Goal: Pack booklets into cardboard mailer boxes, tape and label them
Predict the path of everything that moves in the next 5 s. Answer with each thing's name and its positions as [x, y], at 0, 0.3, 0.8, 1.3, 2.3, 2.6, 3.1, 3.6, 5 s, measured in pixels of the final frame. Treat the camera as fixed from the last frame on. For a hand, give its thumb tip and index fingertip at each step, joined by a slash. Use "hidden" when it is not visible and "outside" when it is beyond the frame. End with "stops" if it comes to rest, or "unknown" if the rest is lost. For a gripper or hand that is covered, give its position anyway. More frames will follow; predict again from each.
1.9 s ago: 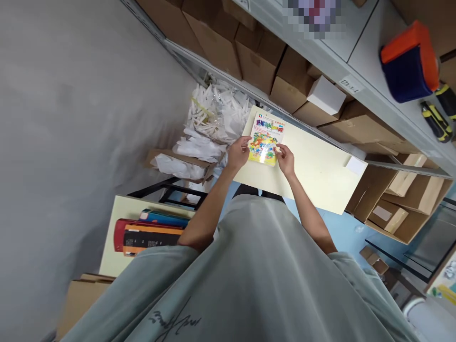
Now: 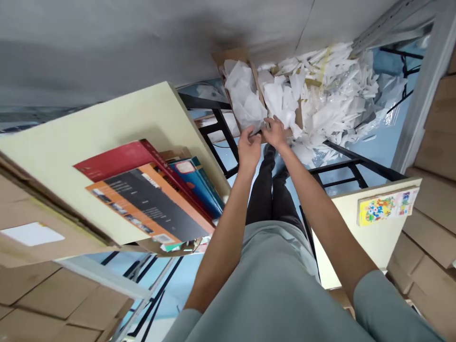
white translucent wrapping sheet: [262, 119] [260, 110] [303, 145] [353, 210] [360, 248] [362, 245] [362, 251] [359, 255] [350, 255]
left hand: [262, 132]/[256, 129] [255, 134]/[250, 131] [273, 117]/[282, 128] [370, 181]/[353, 172] [355, 243]/[361, 237] [345, 253]/[345, 253] [346, 260]/[350, 259] [347, 262]/[351, 254] [340, 242]/[339, 241]

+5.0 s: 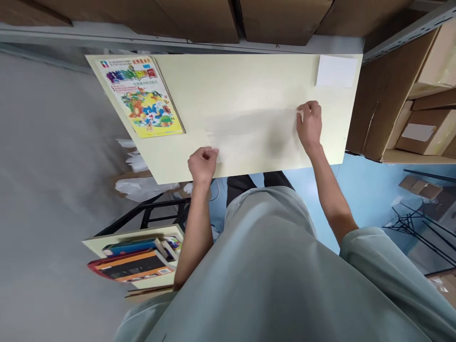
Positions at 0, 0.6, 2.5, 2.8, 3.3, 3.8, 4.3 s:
colorful cartoon booklet: [141, 98] [141, 98] [141, 98] [133, 96] [128, 96] [222, 126] [230, 125]
white translucent wrapping sheet: [253, 131] [252, 132] [228, 129] [239, 130] [239, 130] [239, 130] [255, 125]
left hand: [215, 150]/[213, 152] [234, 132]/[221, 123] [194, 136]/[183, 126] unknown
right hand: [298, 110]/[294, 110] [273, 122]/[272, 118] [244, 121]/[243, 110] [153, 135]/[150, 121] [138, 121]/[151, 110] [227, 132]/[239, 134] [273, 130]/[279, 129]

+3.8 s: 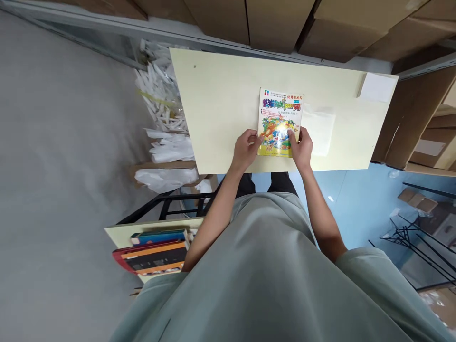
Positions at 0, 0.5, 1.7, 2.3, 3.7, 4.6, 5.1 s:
colorful cartoon booklet: [280, 123] [279, 123] [281, 123] [283, 125] [203, 86] [210, 89] [210, 89]
white translucent wrapping sheet: [305, 128] [301, 125] [279, 123] [283, 123] [204, 84] [206, 89] [206, 89]
left hand: [266, 133]/[259, 138] [265, 138]/[262, 138] [259, 130]/[260, 133] [267, 130]/[265, 129] [196, 99]/[183, 93] outside outside
right hand: [289, 128]/[291, 131] [317, 131]/[320, 131] [269, 134]/[264, 133] [290, 138]/[286, 135] [232, 104]/[229, 98] [149, 318]/[153, 305] outside

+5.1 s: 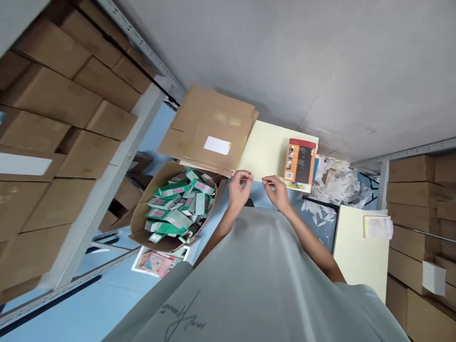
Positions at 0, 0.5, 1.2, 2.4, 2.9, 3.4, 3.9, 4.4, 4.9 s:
brown cardboard mailer box: [219, 135] [224, 138] [232, 144] [396, 280] [387, 295] [387, 300] [391, 308] [384, 304] [398, 314]
left hand: [250, 175]/[249, 177] [166, 162]/[163, 165] [204, 150]/[200, 149] [416, 266]/[404, 254] [400, 269]/[400, 266] unknown

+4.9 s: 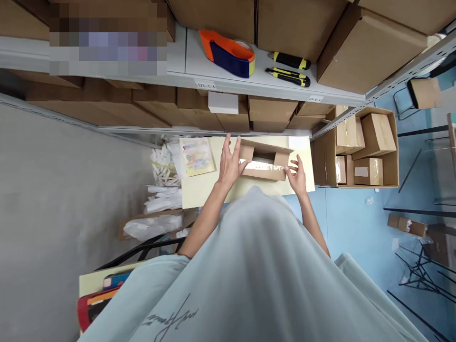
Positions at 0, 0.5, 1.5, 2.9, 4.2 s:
brown cardboard mailer box: [263, 161] [262, 165] [261, 167] [255, 166] [255, 165]
orange and blue tape dispenser: [228, 53] [228, 53] [228, 53] [228, 53] [258, 150]
left hand: [254, 159]/[241, 140] [249, 158]/[244, 149] [248, 160]/[240, 148] [243, 143]/[239, 126] [239, 169]/[242, 165]
right hand: [286, 166]/[290, 157] [281, 164]/[284, 156] [279, 159]/[281, 149] [260, 130]/[259, 118] [241, 168]/[236, 161]

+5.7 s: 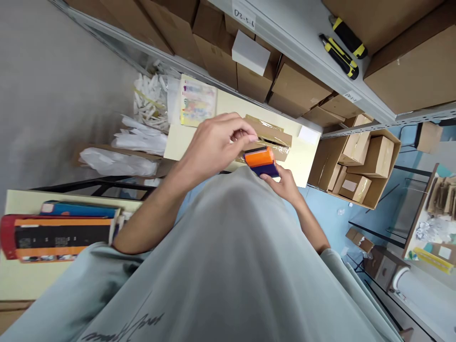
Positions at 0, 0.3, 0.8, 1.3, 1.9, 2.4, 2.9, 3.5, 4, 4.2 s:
orange and blue tape dispenser: [261, 161] [276, 148] [268, 138] [267, 139] [269, 142] [284, 147] [307, 157] [294, 157] [309, 90] outside
left hand: [254, 135]/[247, 136] [234, 125]/[230, 126] [234, 128]/[231, 129] [237, 131]/[236, 133] [242, 136]/[241, 134] [243, 137]/[239, 135] [247, 137]/[240, 135] [248, 139]/[246, 138] [277, 102]/[283, 89] [296, 52]/[316, 14]
right hand: [259, 175]/[261, 170] [276, 159]/[281, 158] [265, 146]/[275, 144] [262, 145]/[273, 143] [266, 149]/[273, 147] [285, 147]/[288, 148] [309, 155]/[308, 156] [292, 164]/[296, 161] [311, 101]/[311, 100] [306, 24]/[303, 20]

